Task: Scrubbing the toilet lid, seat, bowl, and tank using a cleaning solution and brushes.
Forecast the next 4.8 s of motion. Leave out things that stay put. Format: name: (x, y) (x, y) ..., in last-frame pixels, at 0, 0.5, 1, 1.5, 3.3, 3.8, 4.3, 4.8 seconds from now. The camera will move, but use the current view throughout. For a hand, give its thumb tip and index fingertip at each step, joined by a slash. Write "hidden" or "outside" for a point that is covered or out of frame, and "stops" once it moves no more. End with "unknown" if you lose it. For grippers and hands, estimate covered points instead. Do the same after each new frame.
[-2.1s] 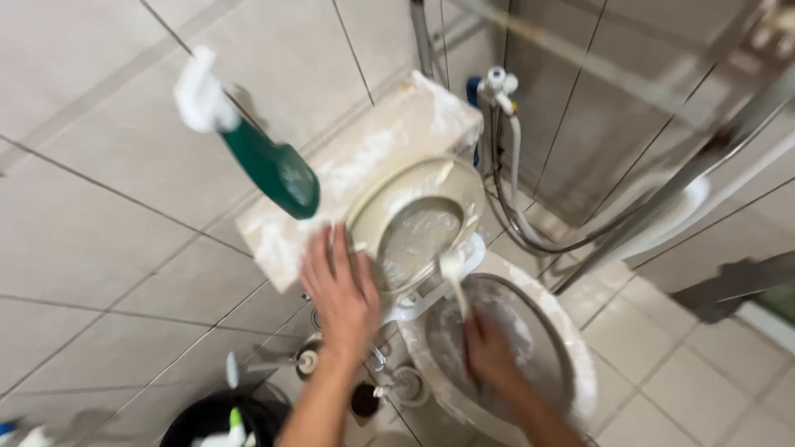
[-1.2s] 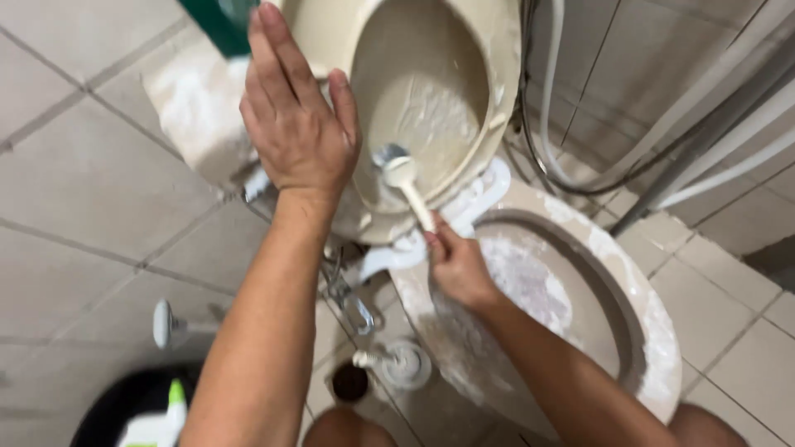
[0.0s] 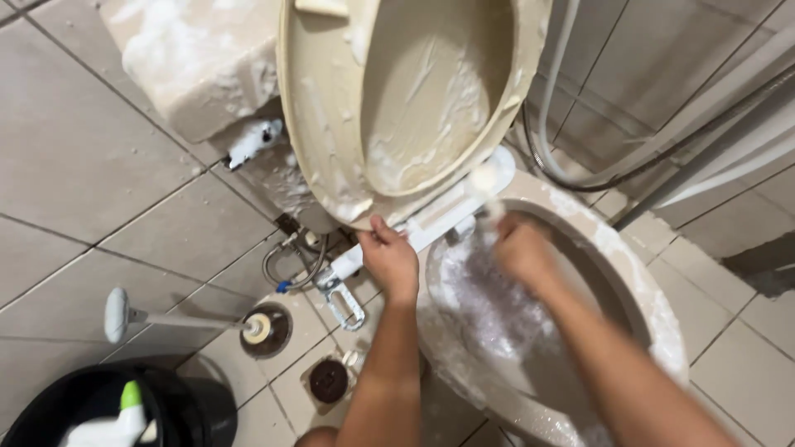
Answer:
white scrub brush with dark blue grip: (496, 211) (431, 264) (516, 209) (504, 246) hidden hidden (478, 217) (469, 253)
right hand: (493, 231)/(491, 236) (452, 269)/(447, 267) (518, 224)/(517, 234) (526, 232)/(519, 254) unknown

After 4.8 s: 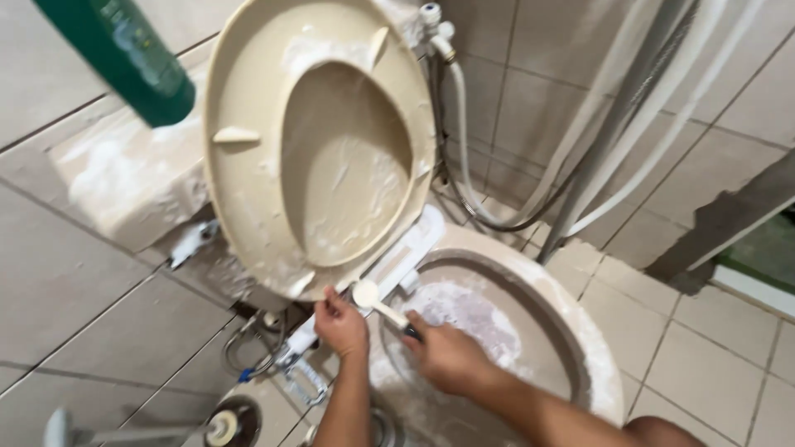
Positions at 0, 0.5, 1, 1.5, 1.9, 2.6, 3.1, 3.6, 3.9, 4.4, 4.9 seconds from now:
white scrub brush with dark blue grip: (396, 318) (409, 368) (429, 322) (427, 286) (406, 286) (431, 260) (444, 266) (442, 230) (441, 228) (442, 226) (442, 265)
left hand: (329, 286)/(339, 299) (333, 288)/(342, 301) (281, 274)/(278, 282) (281, 277)/(273, 271) (280, 278)/(274, 271) (281, 276)/(273, 268) (283, 276)/(273, 267) (288, 277)/(281, 269) (287, 278)/(279, 269) (287, 278)/(279, 265) (287, 280)/(286, 272)
right hand: (412, 346)/(414, 323) (425, 378)/(423, 355) (444, 335)/(452, 313) (439, 304)/(446, 281) (432, 292)/(415, 280) (443, 276)/(434, 257) (455, 280)/(453, 261) (443, 238)/(449, 233) (444, 236)/(448, 231) (448, 236)/(453, 229) (448, 276)/(452, 256)

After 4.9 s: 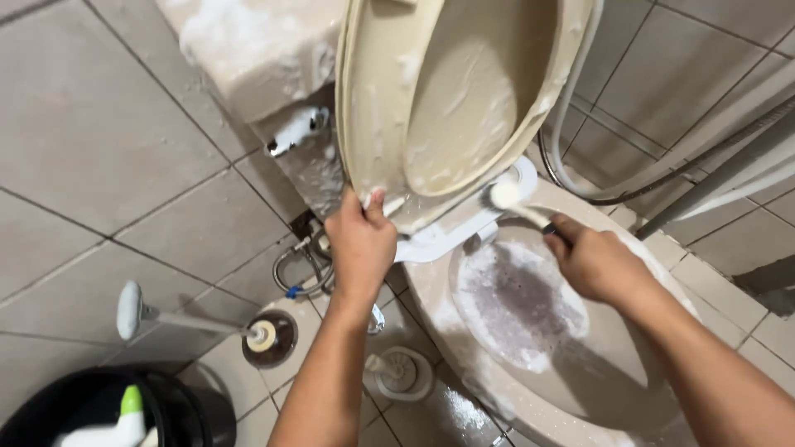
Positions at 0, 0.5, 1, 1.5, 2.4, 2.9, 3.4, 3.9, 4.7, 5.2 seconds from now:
white scrub brush with dark blue grip: (535, 219) (483, 285) (549, 386) (531, 314) (493, 260) (479, 292) (543, 250) (536, 238) (662, 335) (577, 350)
left hand: (372, 193)/(371, 184) (372, 191)/(367, 179) (374, 190)/(373, 178) (370, 191)/(366, 183) (369, 188)/(364, 196) (362, 189)/(357, 193) (413, 232)/(397, 235) (491, 306)/(443, 280) (483, 313)/(447, 273) (483, 314)/(449, 271)
right hand: (542, 233)/(548, 212) (497, 308)/(492, 281) (582, 421)/(567, 379) (549, 325)/(534, 323) (501, 267)/(489, 272) (491, 302)/(489, 302) (568, 278)/(550, 244) (579, 262)/(551, 235) (692, 364)/(692, 359) (607, 369)/(594, 367)

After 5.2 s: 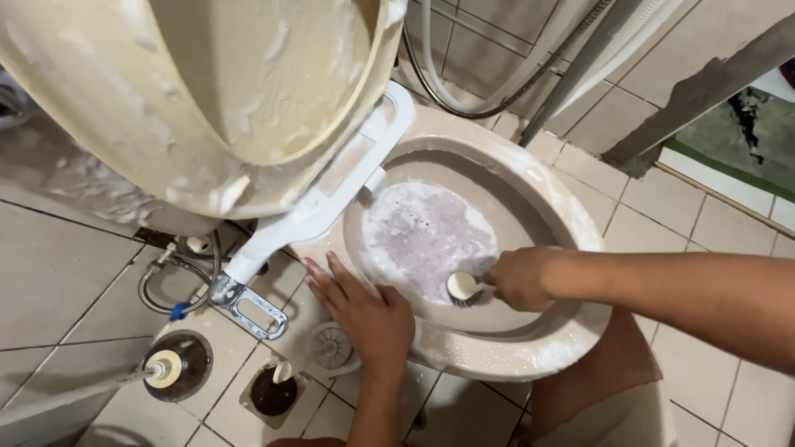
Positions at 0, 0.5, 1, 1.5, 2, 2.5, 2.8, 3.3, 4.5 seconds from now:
white scrub brush with dark blue grip: (482, 287) (382, 254) (380, 227) (412, 277) (469, 319) (456, 314) (457, 318) (472, 320) (504, 232)
left hand: (377, 288)/(326, 255) (372, 284)/(325, 250) (381, 289)/(372, 264) (369, 287)/(363, 253) (370, 287)/(365, 260) (370, 288)/(363, 260) (370, 290)/(364, 262) (371, 284)/(366, 269) (364, 276)/(374, 271)
right hand: (511, 298)/(501, 297) (387, 272)/(379, 254) (386, 238)/(382, 235) (419, 260)/(407, 276) (462, 300)/(471, 315) (459, 304)/(466, 315) (453, 302)/(446, 316) (475, 309)/(472, 318) (530, 287)/(525, 264)

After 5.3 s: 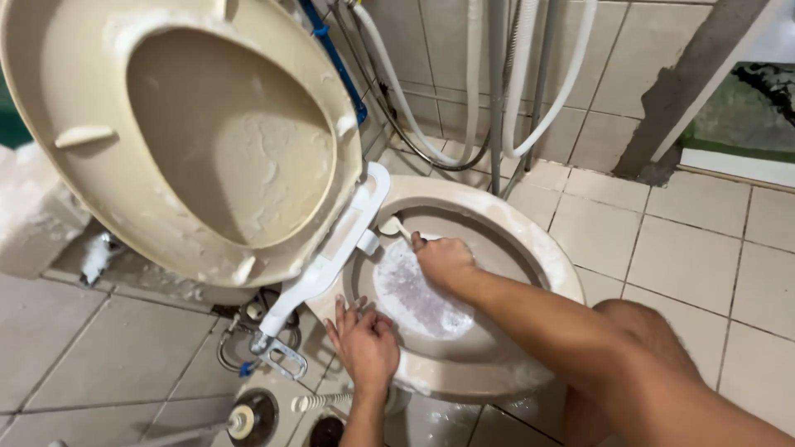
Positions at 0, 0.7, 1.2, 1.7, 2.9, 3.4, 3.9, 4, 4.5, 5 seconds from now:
white scrub brush with dark blue grip: (407, 236) (463, 243) (496, 283) (456, 329) (388, 267) (384, 277) (524, 286) (534, 294) (396, 310) (408, 258)
left hand: (380, 321)/(386, 318) (378, 323)/(387, 320) (378, 319)/(382, 316) (380, 321)/(385, 318) (380, 328)/(385, 324) (378, 329)/(384, 325) (376, 327)/(383, 322) (376, 326)/(383, 323) (372, 328)/(360, 305) (368, 324)/(356, 305)
right hand: (443, 253)/(433, 229) (476, 270)/(482, 252) (509, 299)/(518, 300) (467, 333)/(465, 332) (392, 278)/(389, 288) (391, 280)/(393, 280) (542, 295)/(545, 292) (554, 302)/(560, 302) (402, 302)/(410, 325) (414, 259)/(430, 269)

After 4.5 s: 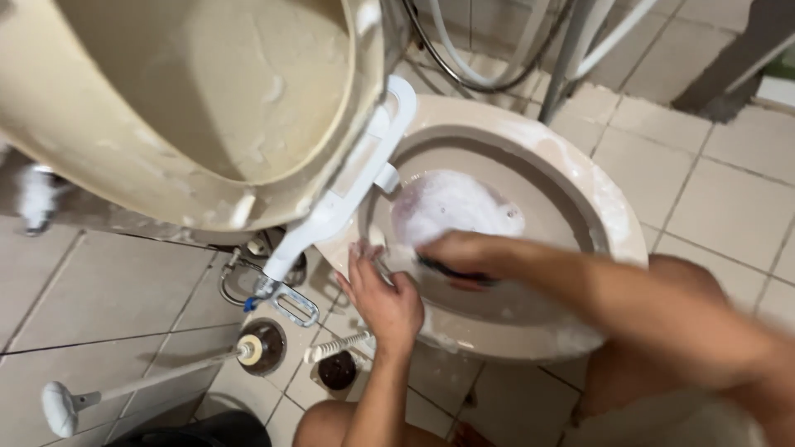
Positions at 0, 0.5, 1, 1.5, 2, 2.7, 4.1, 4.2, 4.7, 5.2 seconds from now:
white scrub brush with dark blue grip: (420, 260) (434, 201) (566, 258) (579, 258) (677, 246) (612, 252) hidden hidden (495, 207) (531, 217)
left hand: (392, 278)/(380, 252) (388, 274)/(375, 252) (390, 277)/(386, 255) (395, 274)/(394, 255) (401, 277)/(395, 259) (671, 280)/(608, 218) (638, 183)/(628, 170) (635, 180)/(628, 172) (625, 191)/(621, 188) (621, 187)/(616, 183)
right hand: (428, 251)/(434, 277) (441, 203)/(456, 214) (575, 268)/(599, 277) (590, 257)/(610, 261) (713, 308)/(712, 267) (634, 268)/(611, 263) (530, 213)/(510, 203) (508, 208)/(488, 203) (506, 217)/(492, 219) (550, 235)/(532, 222)

